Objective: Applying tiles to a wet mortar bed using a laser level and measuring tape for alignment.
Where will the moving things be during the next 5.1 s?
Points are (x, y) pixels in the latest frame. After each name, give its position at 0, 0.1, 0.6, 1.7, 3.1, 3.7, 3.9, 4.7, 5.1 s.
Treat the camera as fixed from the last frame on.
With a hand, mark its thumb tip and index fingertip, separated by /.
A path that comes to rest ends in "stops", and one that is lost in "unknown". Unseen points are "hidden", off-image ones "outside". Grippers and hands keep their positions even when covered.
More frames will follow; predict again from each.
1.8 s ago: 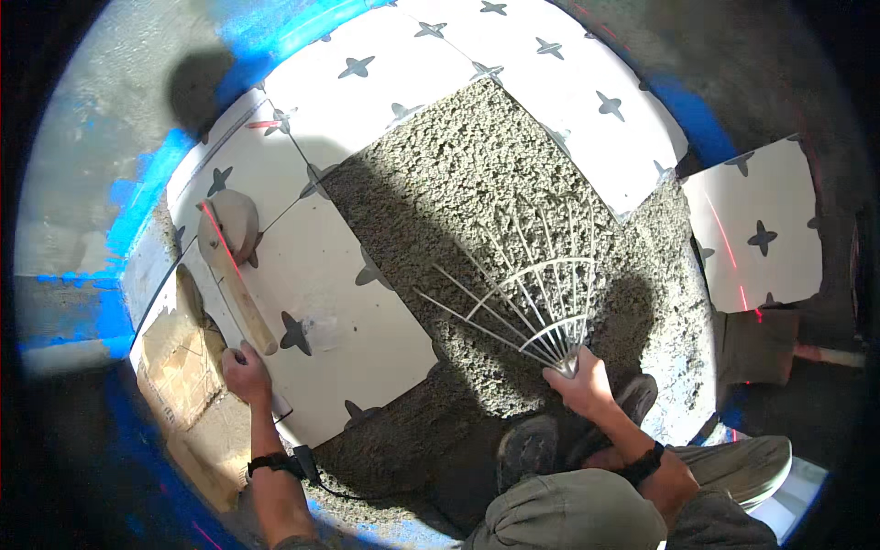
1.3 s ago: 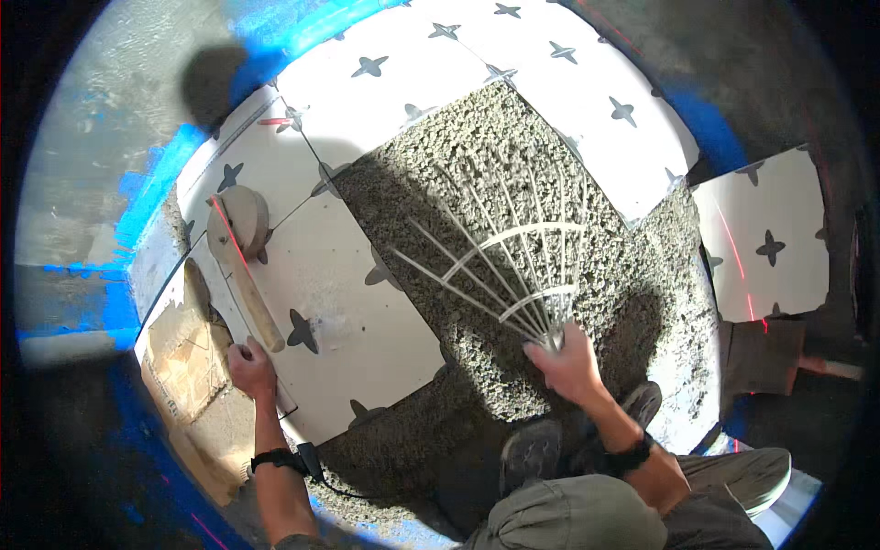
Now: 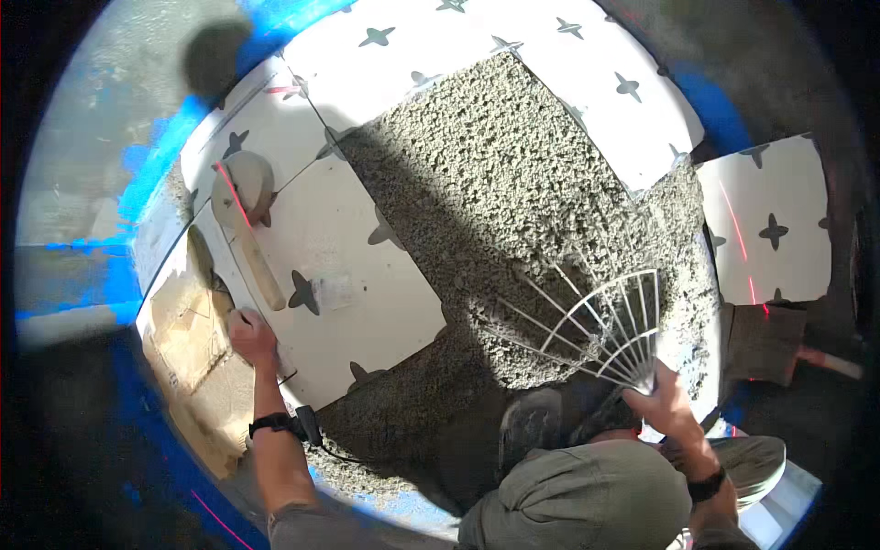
metal fan-shaped hand rake: (598, 323) (645, 316) (782, 302) (744, 367) (744, 367) (744, 367) (744, 367) hidden hidden
white square tile with dark stars: (770, 230) (770, 230) (770, 230) (760, 222) (782, 226) (675, 172) (683, 198) (513, 181) (499, 169)
left hand: (244, 307)/(245, 317) (235, 309)/(238, 318) (450, 320)/(422, 281) (405, 371)/(398, 374) (658, 214)/(658, 198) (541, 99)/(556, 76) (560, 134)/(548, 103) (410, 220)/(393, 222) (395, 206)/(375, 209)
right hand: (626, 393)/(644, 378) (683, 390)/(699, 372) (823, 386)/(823, 394) (808, 274)/(811, 268) unknown

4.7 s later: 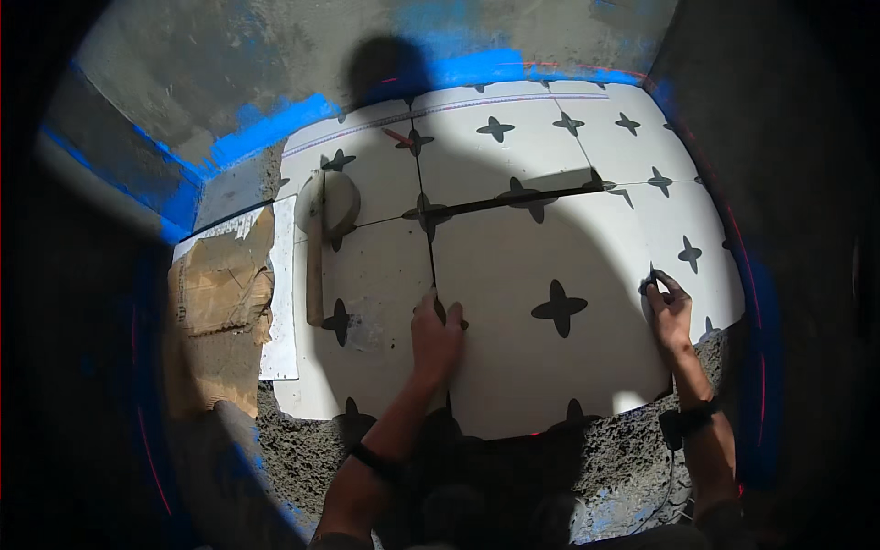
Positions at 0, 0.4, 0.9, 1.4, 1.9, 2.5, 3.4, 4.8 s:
white square tile with dark stars: (558, 308) (549, 290) (550, 287) stops
left hand: (458, 307)/(443, 301) (450, 289)/(433, 282) (453, 286)/(431, 278) (451, 286)/(434, 275) (451, 288)/(432, 277) (451, 342)/(440, 332) (443, 395)/(437, 374) (460, 388)/(455, 349)
right hand: (650, 288)/(650, 277) (637, 272)/(638, 257) (636, 268)/(638, 253) (633, 266)/(634, 251) (633, 266)/(634, 261) (629, 263)/(629, 262) (665, 277)/(660, 278) (630, 373)/(629, 329)

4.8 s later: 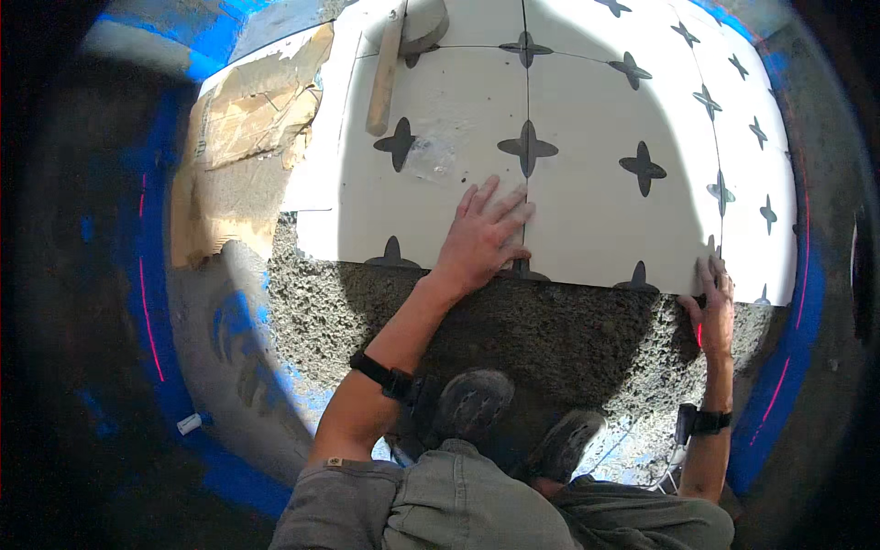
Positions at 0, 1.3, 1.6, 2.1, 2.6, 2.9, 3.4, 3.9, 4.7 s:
round mallet with wooden handle: (401, 41) (670, 157) (687, 231) (642, 235) (656, 197) (650, 187) (661, 236) (670, 251) (667, 237)
left hand: (523, 253)/(532, 205) (633, 310)/(623, 280) (523, 233)/(527, 181) (520, 239)/(524, 184) (528, 228)/(527, 172) (525, 230)/(525, 176) (523, 248)/(524, 180) (520, 253)/(521, 184) (517, 244)/(525, 182)
right hand: (686, 303)/(702, 256) (657, 252)/(668, 213) (687, 309)/(685, 286) (646, 299)/(643, 289) (665, 240)/(658, 240) (654, 237)/(648, 234) (669, 292)/(664, 273) (678, 302)/(671, 288) (680, 284)/(675, 270)

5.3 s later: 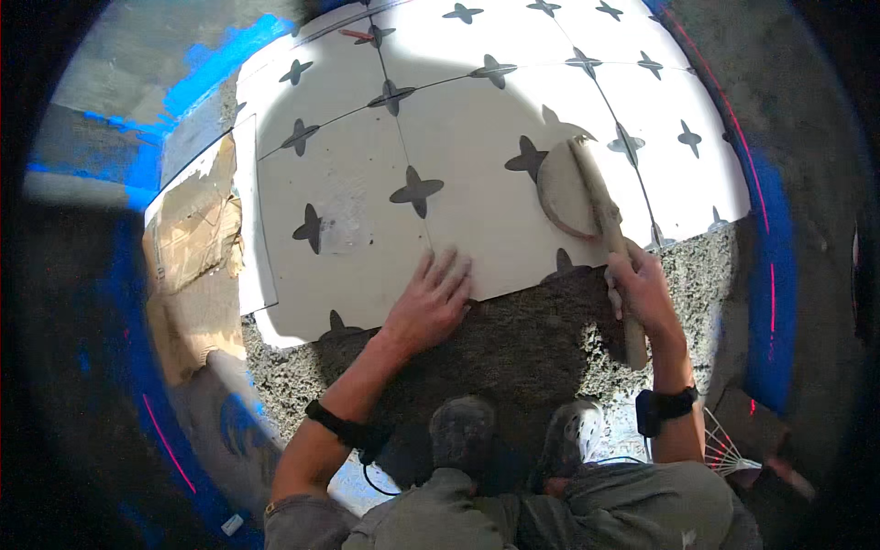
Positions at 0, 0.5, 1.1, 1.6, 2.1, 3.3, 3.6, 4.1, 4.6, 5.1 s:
round mallet with wooden handle: (595, 213) (637, 312) (652, 319) (636, 257) (611, 213) (692, 179) stops
white measuring tape strip: (351, 21) (351, 21) (351, 21) (351, 21) (351, 21) outside outside outside hidden outside
left hand: (459, 310)/(465, 279) (438, 313)/(448, 284) (437, 312)/(445, 284) (491, 265)/(489, 236) (348, 224)/(344, 206) (313, 54)/(304, 43) (315, 53)/(313, 37) (299, 11)/(293, 21) unknown
right hand: (611, 258)/(604, 252) (642, 377)/(643, 360) (649, 383)/(653, 353) (644, 326)/(646, 305) (629, 270)/(622, 254) unknown

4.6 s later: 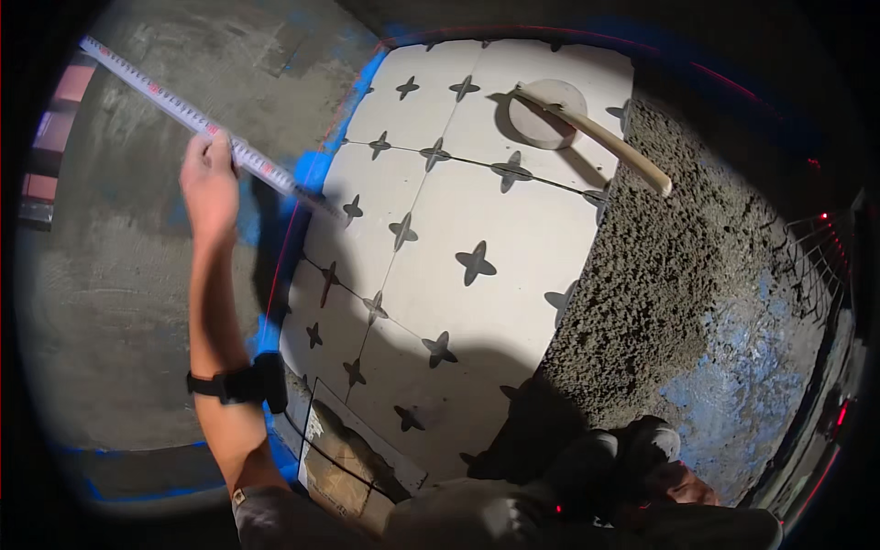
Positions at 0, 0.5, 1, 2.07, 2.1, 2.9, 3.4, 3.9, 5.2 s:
white measuring tape strip: (213, 135) (295, 89) (301, 83) (301, 84) (300, 85) (300, 83) (232, 234) (221, 302) (242, 305)
left hand: (225, 137)/(233, 144) (334, 103)/(334, 109) (334, 97)/(334, 104) (339, 96)/(338, 103) (338, 96)/(338, 103) (338, 96)/(339, 105) (269, 238)/(277, 250) (271, 300)/(280, 307) (265, 301)/(273, 308)
right hand: (662, 487)/(661, 484) (639, 486)/(637, 490) (638, 475)/(642, 488) (637, 477)/(641, 485) (637, 477)/(641, 485) (638, 478)/(642, 485) (646, 477)/(644, 481) (644, 468)/(649, 483) (643, 471)/(651, 486)

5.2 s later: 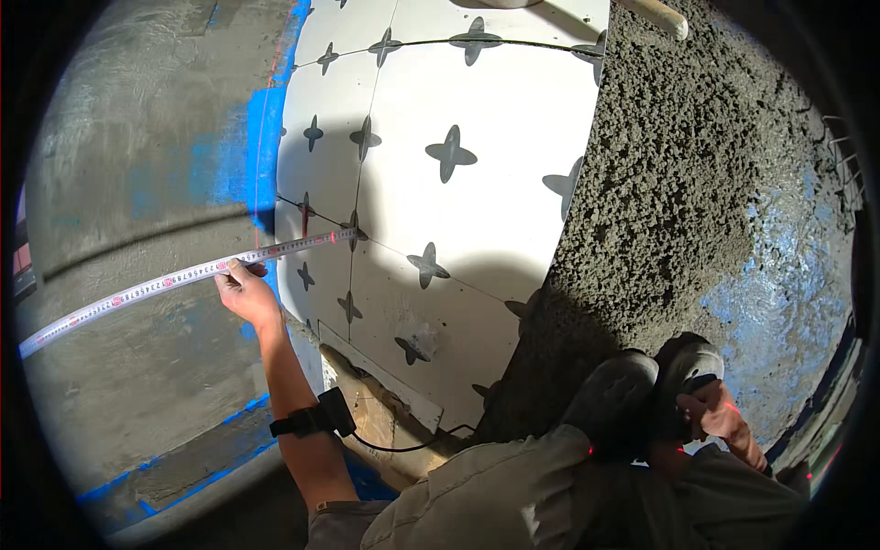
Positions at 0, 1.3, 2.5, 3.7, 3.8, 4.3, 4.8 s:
white measuring tape strip: (199, 272) (201, 271) (199, 67) outside outside outside outside
left hand: (230, 258)/(241, 263) (230, 259)/(240, 262) (248, 64)/(253, 74) outside outside outside outside
right hand: (682, 401)/(690, 421) (682, 399)/(689, 419) (678, 401)/(684, 417) (673, 410)/(674, 420) stops

